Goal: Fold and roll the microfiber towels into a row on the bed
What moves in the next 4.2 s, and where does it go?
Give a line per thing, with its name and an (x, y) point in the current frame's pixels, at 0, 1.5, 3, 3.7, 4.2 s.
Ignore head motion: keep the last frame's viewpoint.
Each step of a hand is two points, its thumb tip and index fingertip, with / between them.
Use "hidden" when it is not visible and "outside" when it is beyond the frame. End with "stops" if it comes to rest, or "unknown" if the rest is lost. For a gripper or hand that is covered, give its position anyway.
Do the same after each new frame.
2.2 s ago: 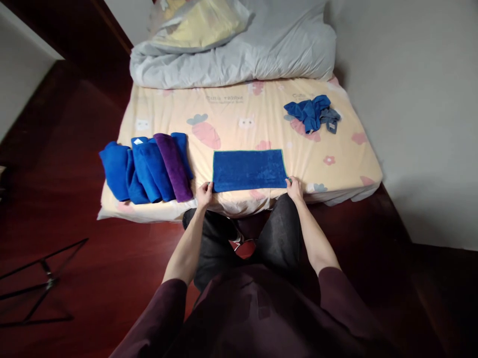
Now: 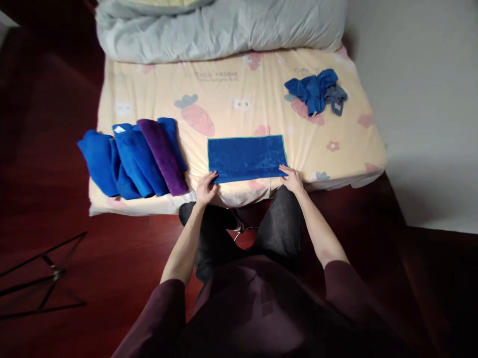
left hand: (218, 184)/(219, 175) (207, 174)/(207, 179) (219, 180)/(215, 173) (214, 177)/(214, 171) (203, 172)/(205, 177)
right hand: (282, 178)/(275, 168) (286, 164)/(294, 174) (282, 178)/(278, 169) (287, 175)/(281, 166) (286, 168)/(285, 165)

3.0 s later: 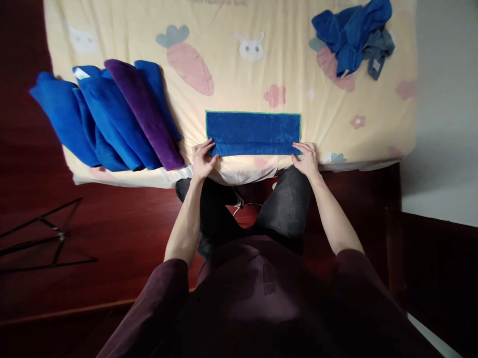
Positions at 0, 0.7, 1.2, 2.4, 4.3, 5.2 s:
blue towel with green trim: (253, 134) (253, 134) (251, 138) (250, 142) (250, 145) (249, 149)
left hand: (220, 155)/(216, 145) (214, 150)/(214, 143) (201, 143)/(204, 150) (201, 145)/(198, 143) unknown
right hand: (293, 157)/(290, 146) (299, 154)/(293, 142) (300, 145)/(298, 141) (301, 145)/(301, 139) (298, 145)/(297, 141) (297, 147)/(299, 140)

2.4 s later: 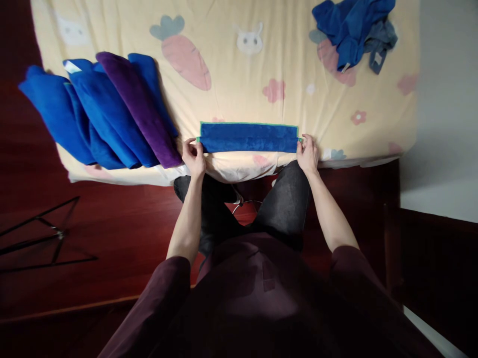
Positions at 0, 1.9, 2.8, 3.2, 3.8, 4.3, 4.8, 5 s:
blue towel with green trim: (249, 138) (249, 142) (248, 146) (249, 144) (252, 142) (249, 138) (177, 76) (122, 68)
right hand: (300, 141)/(301, 136) (297, 141)/(297, 138) (296, 144)/(299, 136) (295, 144)/(295, 139) (289, 151)/(282, 141) (285, 153)/(281, 147) (223, 145)/(224, 134) (166, 144)/(171, 124)

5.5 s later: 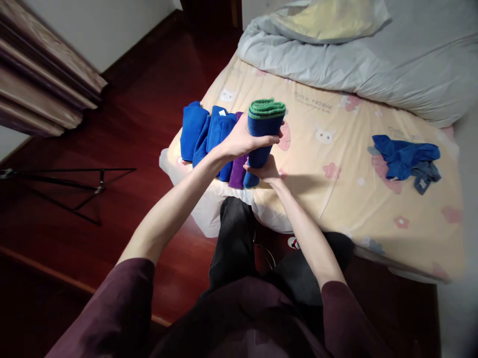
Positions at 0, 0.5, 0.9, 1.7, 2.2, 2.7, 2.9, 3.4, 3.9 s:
blue towel with green trim: (261, 144) (253, 147) (250, 143) (248, 152) (244, 158) stops
plain blue microfiber towel: (402, 156) (402, 156) (402, 156) (402, 156) (402, 156) (402, 156) (402, 156) (384, 187) (334, 231)
left hand: (278, 142)/(273, 123) (271, 140)/(268, 126) (267, 132)/(263, 120) (244, 131)/(238, 123) (267, 168)/(267, 162) (303, 207)/(304, 201) (299, 207)/(304, 201) (301, 205)/(304, 200) (275, 279)/(282, 266)
right hand: (241, 167)/(248, 161) (238, 166)/(244, 159) (235, 160)/(241, 154) (253, 162)/(268, 148) (266, 192)/(270, 180) (374, 195)/(384, 192) (376, 180)/(383, 178) (350, 222)/(346, 225) (282, 274)/(283, 264)

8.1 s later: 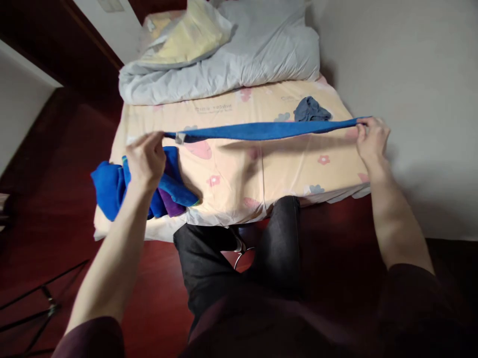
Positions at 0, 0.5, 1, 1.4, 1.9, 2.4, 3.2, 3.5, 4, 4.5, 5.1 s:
plain blue microfiber towel: (258, 130) (261, 166) (262, 171) stops
left hand: (162, 134)/(167, 135) (204, 200)/(207, 204) (204, 204)/(207, 206) (228, 180)/(230, 171) (231, 182)/(228, 172) (205, 185)/(197, 177) (213, 160)/(206, 151) (216, 163)/(207, 155) (217, 209)/(207, 200) (232, 257)/(232, 240) (249, 211)/(249, 206)
right hand: (359, 127)/(356, 122) (322, 179)/(319, 179) (327, 193)/(327, 187) (293, 171)/(295, 159) (276, 177)/(275, 167) (313, 172)/(316, 164) (302, 152)/(306, 145) (305, 155)/(311, 148) (328, 183)/(339, 177) (256, 206)/(255, 202) (264, 189)/(267, 193)

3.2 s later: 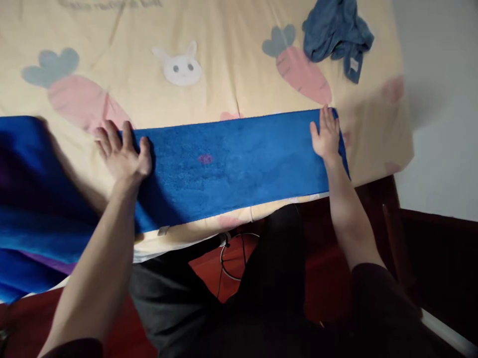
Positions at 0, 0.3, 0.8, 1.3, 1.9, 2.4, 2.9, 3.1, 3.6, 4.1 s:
plain blue microfiber towel: (238, 164) (238, 164) (238, 164) (238, 164) (238, 164) (238, 164) (238, 164) (251, 167) (247, 165) (244, 164)
left hand: (147, 142)/(124, 123) (151, 156)/(125, 136) (175, 239)/(153, 224) (212, 292)/(210, 269) (229, 251)/(228, 235) (223, 215)/(223, 219) (221, 219)/(223, 224) (231, 216)/(232, 218) (244, 126)/(239, 122) (244, 122)/(240, 120)
right hand: (311, 123)/(318, 107) (319, 133)/(328, 117) (345, 181)/(361, 170) (240, 230)/(237, 221) (250, 201)/(255, 206) (246, 204)/(246, 211) (246, 208)/(248, 200) (248, 204)/(246, 201) (247, 205)/(249, 207) (252, 204)/(252, 209)

